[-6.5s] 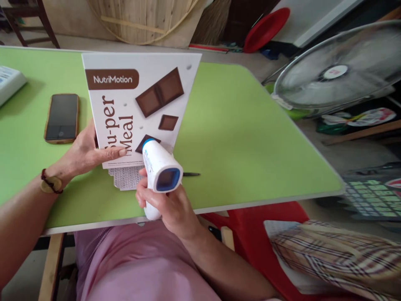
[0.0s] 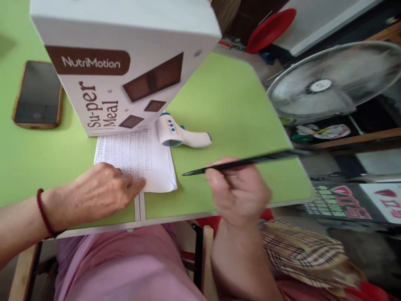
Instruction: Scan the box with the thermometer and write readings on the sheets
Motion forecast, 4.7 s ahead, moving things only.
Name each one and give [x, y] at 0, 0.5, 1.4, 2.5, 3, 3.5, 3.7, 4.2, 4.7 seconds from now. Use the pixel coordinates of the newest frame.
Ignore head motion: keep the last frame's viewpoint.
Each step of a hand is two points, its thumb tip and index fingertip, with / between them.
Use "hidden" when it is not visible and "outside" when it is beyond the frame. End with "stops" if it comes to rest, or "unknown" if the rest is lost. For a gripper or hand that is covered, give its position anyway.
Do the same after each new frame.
black pen: [241, 162] [206, 198] [202, 196] [203, 195] [207, 196] [208, 196] [210, 196] [210, 197] [208, 194]
left hand: [121, 185]/[134, 185] [130, 185]/[135, 184] [125, 182]/[137, 181] stops
right hand: [202, 171]/[204, 171] [161, 179]/[163, 178] [161, 177]/[162, 181] [164, 177]/[165, 181] [166, 176]/[166, 180] stops

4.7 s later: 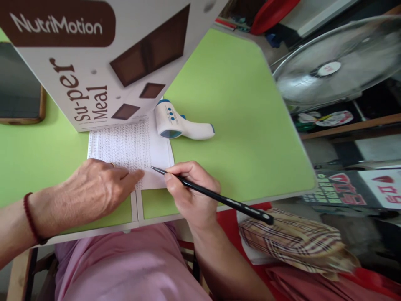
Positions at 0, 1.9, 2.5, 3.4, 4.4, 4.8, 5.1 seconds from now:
white and brown NutriMotion box: [110, 60] [110, 41] [137, 67] [136, 61] [144, 63] [146, 61] [145, 60]
white and blue infrared thermometer: [179, 125] [179, 125] [179, 125] [204, 171] [161, 170] stops
black pen: [212, 194] [167, 147] [168, 152] [166, 160] stops
left hand: [118, 180]/[131, 181] [103, 110]/[85, 62] [107, 112]/[100, 88] [119, 130]/[107, 95] [118, 134]/[110, 104] [116, 136]/[108, 99] [117, 136]/[108, 99]
right hand: [167, 173]/[168, 178] [180, 152]/[171, 147] [185, 151]/[175, 145] [164, 207]/[175, 183] [133, 191]/[137, 171] [132, 189]/[137, 170] [134, 188]/[136, 173]

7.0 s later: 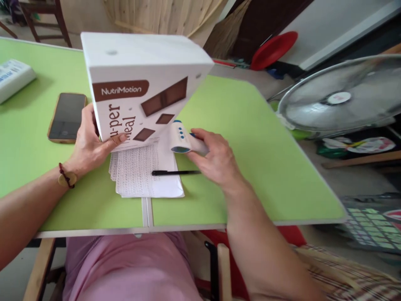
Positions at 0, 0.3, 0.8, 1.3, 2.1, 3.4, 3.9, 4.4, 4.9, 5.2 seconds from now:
black pen: [177, 172] [177, 172] [177, 172] [177, 172] [213, 192] [207, 202] [208, 201] [210, 202] [210, 202] [214, 201]
left hand: [130, 140]/[108, 104] [128, 135]/[105, 105] [125, 133]/[119, 120] [116, 131]/[84, 81] [148, 191]/[151, 184] stops
right hand: [184, 149]/[187, 132] [185, 146]/[187, 133] [186, 149]/[182, 137] [183, 164]/[179, 159] [173, 178]/[171, 176] [167, 184]/[169, 187] [169, 184]/[170, 188] [170, 183]/[171, 187] [170, 183]/[172, 187] [175, 183]/[176, 186]

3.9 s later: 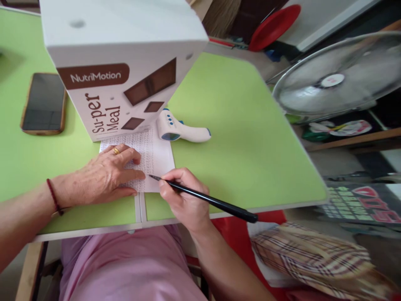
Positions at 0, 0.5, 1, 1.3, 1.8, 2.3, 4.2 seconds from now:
black pen: [203, 197] [205, 198] [205, 198] [209, 196] [208, 198] [208, 197] [160, 166]
left hand: [138, 188]/[144, 179] [138, 188]/[144, 179] [138, 188]/[144, 179] [138, 189]/[144, 179] [138, 189]/[144, 179] [138, 188]/[144, 178] outside
right hand: [162, 180]/[163, 185] [163, 179]/[165, 184] [163, 179]/[165, 183] [169, 179]/[169, 182] [166, 179]/[167, 184] [167, 179]/[168, 183] [173, 167]/[166, 162]

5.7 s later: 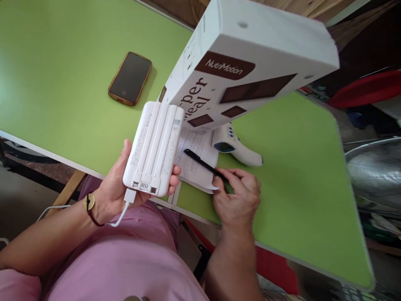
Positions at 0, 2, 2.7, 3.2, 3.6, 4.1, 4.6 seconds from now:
white and brown NutriMotion box: [235, 71] [235, 71] [235, 71] [224, 70] [232, 77] [233, 80] [234, 81]
white and blue infrared thermometer: [234, 145] [234, 145] [234, 145] [224, 139] [306, 158] [218, 149] [218, 150]
black pen: [208, 167] [217, 157] [226, 154] [248, 182] stops
white power bank with cable: [154, 148] hidden hidden [110, 28] stops
right hand: [217, 176]/[214, 168] [224, 169]/[218, 162] [234, 172]/[226, 157] [227, 150]/[225, 140] [268, 162]/[264, 143] [196, 155]/[194, 156] [195, 156]/[194, 157]

